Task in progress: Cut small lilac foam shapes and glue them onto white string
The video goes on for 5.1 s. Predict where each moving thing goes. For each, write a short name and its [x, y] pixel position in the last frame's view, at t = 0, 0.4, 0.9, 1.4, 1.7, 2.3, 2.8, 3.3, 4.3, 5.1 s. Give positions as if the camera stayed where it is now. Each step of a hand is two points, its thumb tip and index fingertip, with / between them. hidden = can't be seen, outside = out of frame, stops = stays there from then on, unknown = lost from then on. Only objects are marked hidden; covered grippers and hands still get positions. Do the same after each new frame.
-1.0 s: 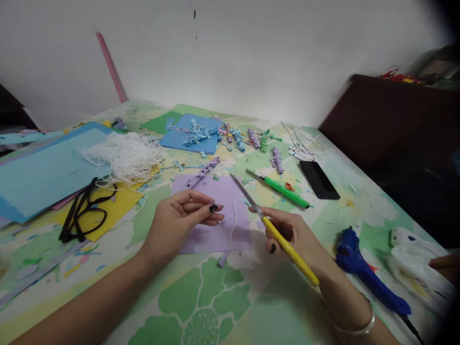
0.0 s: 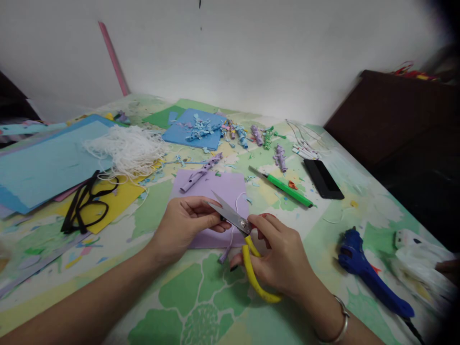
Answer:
scissors with yellow and red handles: [249, 236] [249, 237] [251, 237] [252, 236] [263, 222] [251, 234] stops
small lilac foam piece: [224, 216] [222, 215] [221, 214] [219, 214] [219, 207] hidden hidden hidden hidden hidden
left hand: [226, 218]/[227, 214] [224, 220]/[226, 217] [219, 219]/[222, 215] [219, 215]/[218, 213] [218, 209]/[217, 208] [224, 213]/[213, 199] [226, 220]/[214, 208] [221, 214]/[209, 203] [222, 212]/[211, 204] [222, 217]/[212, 205]
right hand: [239, 250]/[245, 225] [241, 249]/[246, 226] [237, 256]/[248, 227] [247, 246]/[250, 224] [255, 235]/[260, 223] [242, 251]/[246, 226] [243, 249]/[244, 224] [245, 248]/[247, 226] [239, 249]/[247, 228] [245, 249]/[247, 230]

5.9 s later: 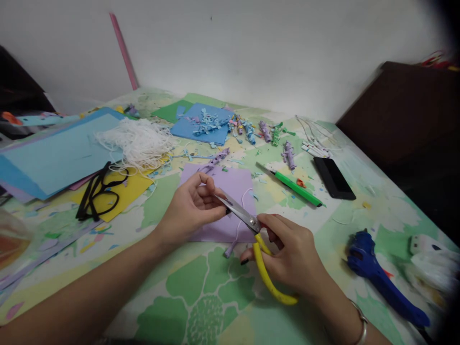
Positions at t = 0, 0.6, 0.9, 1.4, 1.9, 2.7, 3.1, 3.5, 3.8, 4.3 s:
scissors with yellow and red handles: [258, 232] [256, 232] [256, 233] [255, 234] [254, 235] [257, 237] [260, 241] [263, 249] [266, 256] [266, 253]
left hand: [228, 209]/[209, 192] [225, 213]/[208, 194] [224, 213]/[208, 192] [221, 215]/[208, 192] [218, 218]/[208, 195] [220, 214]/[201, 194] [225, 213]/[217, 195] [227, 219]/[221, 193] [227, 228]/[230, 211] [231, 223]/[223, 213]
right hand: [248, 247]/[253, 224] [242, 252]/[252, 227] [243, 250]/[251, 227] [245, 249]/[251, 227] [240, 253]/[249, 229] [241, 257]/[250, 241] [242, 269]/[255, 251] [256, 285]/[254, 260] [279, 304]/[248, 265] [280, 290]/[249, 267]

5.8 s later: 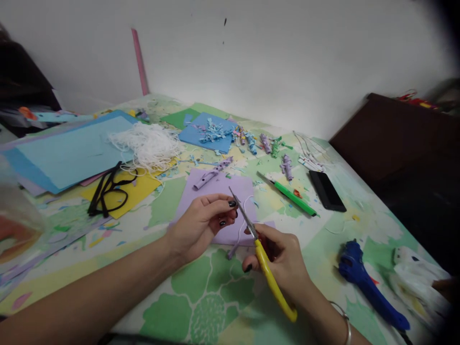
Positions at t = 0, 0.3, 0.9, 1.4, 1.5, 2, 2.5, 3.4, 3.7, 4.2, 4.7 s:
left hand: [238, 207]/[237, 205] [236, 205]/[235, 204] [235, 206]/[235, 209] [233, 205]/[236, 206] [233, 205]/[236, 208] [235, 201]/[232, 212] [233, 203]/[230, 209] [231, 206]/[228, 208] [234, 206]/[233, 204] [231, 208]/[228, 205] [228, 208]/[226, 203]
right hand: [236, 262]/[257, 258] [234, 258]/[248, 256] [236, 264]/[248, 252] [235, 265]/[251, 256] [236, 262]/[248, 254] [241, 268]/[248, 254] [239, 267]/[250, 257] [237, 265]/[256, 260] [235, 262]/[253, 258] [234, 263]/[250, 258] [235, 266]/[248, 259]

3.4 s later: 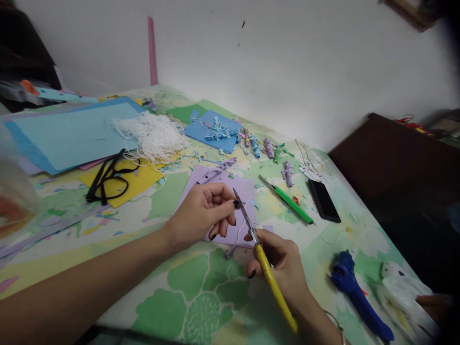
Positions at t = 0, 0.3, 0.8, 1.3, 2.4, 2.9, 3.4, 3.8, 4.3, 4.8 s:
scissors with yellow and red handles: [258, 245] [257, 244] [256, 245] [257, 247] [286, 221] [291, 221] stops
small lilac foam piece: [240, 203] [242, 205] [238, 205] [237, 204] [248, 224] [256, 238] [258, 244] [256, 247] [253, 237] [252, 235]
left hand: [238, 206]/[234, 207] [241, 206]/[240, 204] [238, 208]/[234, 204] [234, 207]/[233, 203] [246, 225]/[248, 227] [253, 234]/[252, 240] [256, 242]/[255, 248] [255, 245]/[253, 251] [256, 235]/[255, 241] [255, 235]/[255, 240]
right hand: [238, 265]/[256, 263] [236, 262]/[253, 259] [235, 263]/[250, 260] [235, 266]/[248, 260] [278, 225]/[269, 223] [262, 237]/[257, 247] [265, 247]/[258, 253] [261, 251]/[254, 258] [255, 240]/[248, 247] [255, 238]/[252, 241]

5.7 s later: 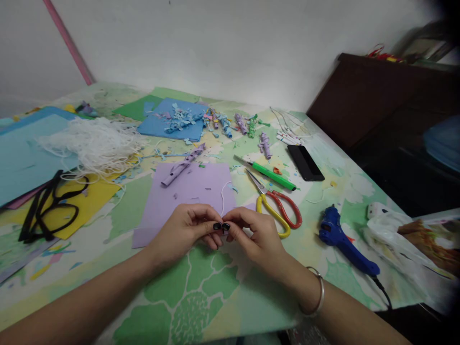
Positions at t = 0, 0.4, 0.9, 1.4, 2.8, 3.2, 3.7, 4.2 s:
scissors with yellow and red handles: [267, 196] [267, 196] [267, 196] [267, 196] [265, 194] [263, 190] [252, 217] [245, 222]
small lilac foam piece: [221, 223] [221, 223] [225, 220] [225, 221] [210, 209] [202, 198] [197, 196] [190, 193]
left hand: [226, 224]/[224, 229] [225, 225]/[223, 229] [234, 229]/[231, 230] [228, 225]/[231, 233] [210, 210]/[198, 208] [199, 201]/[202, 196] [193, 196]/[192, 193] [194, 192]/[193, 194]
right hand: [227, 225]/[221, 228] [228, 226]/[220, 227] [230, 225]/[225, 225] [226, 223]/[226, 222] [269, 210]/[277, 201] [262, 202]/[265, 187] [235, 250]/[246, 222] [235, 237]/[237, 218]

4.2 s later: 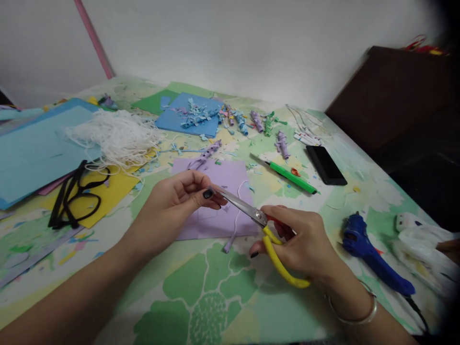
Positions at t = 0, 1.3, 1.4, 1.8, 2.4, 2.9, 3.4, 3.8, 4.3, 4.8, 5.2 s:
scissors with yellow and red handles: [266, 225] [267, 225] [267, 225] [267, 225] [268, 225] [269, 225] [274, 217] [271, 218] [269, 224] [264, 225] [263, 225]
left hand: [218, 190]/[216, 192] [220, 192]/[216, 191] [220, 192]/[216, 192] [220, 191]/[217, 191] [219, 193]/[218, 194] [220, 194]/[218, 195] [216, 189]/[210, 185] [214, 189]/[210, 187] [219, 185]/[212, 182] [223, 192]/[214, 188] [223, 193]/[216, 188]
right hand: [256, 240]/[258, 219] [250, 245]/[260, 218] [251, 246]/[260, 217] [251, 246]/[261, 219] [253, 244]/[262, 218] [259, 236]/[263, 216] [261, 232]/[268, 217] [258, 234]/[266, 221] [256, 246]/[264, 229] [255, 242]/[259, 223] [255, 241]/[259, 221]

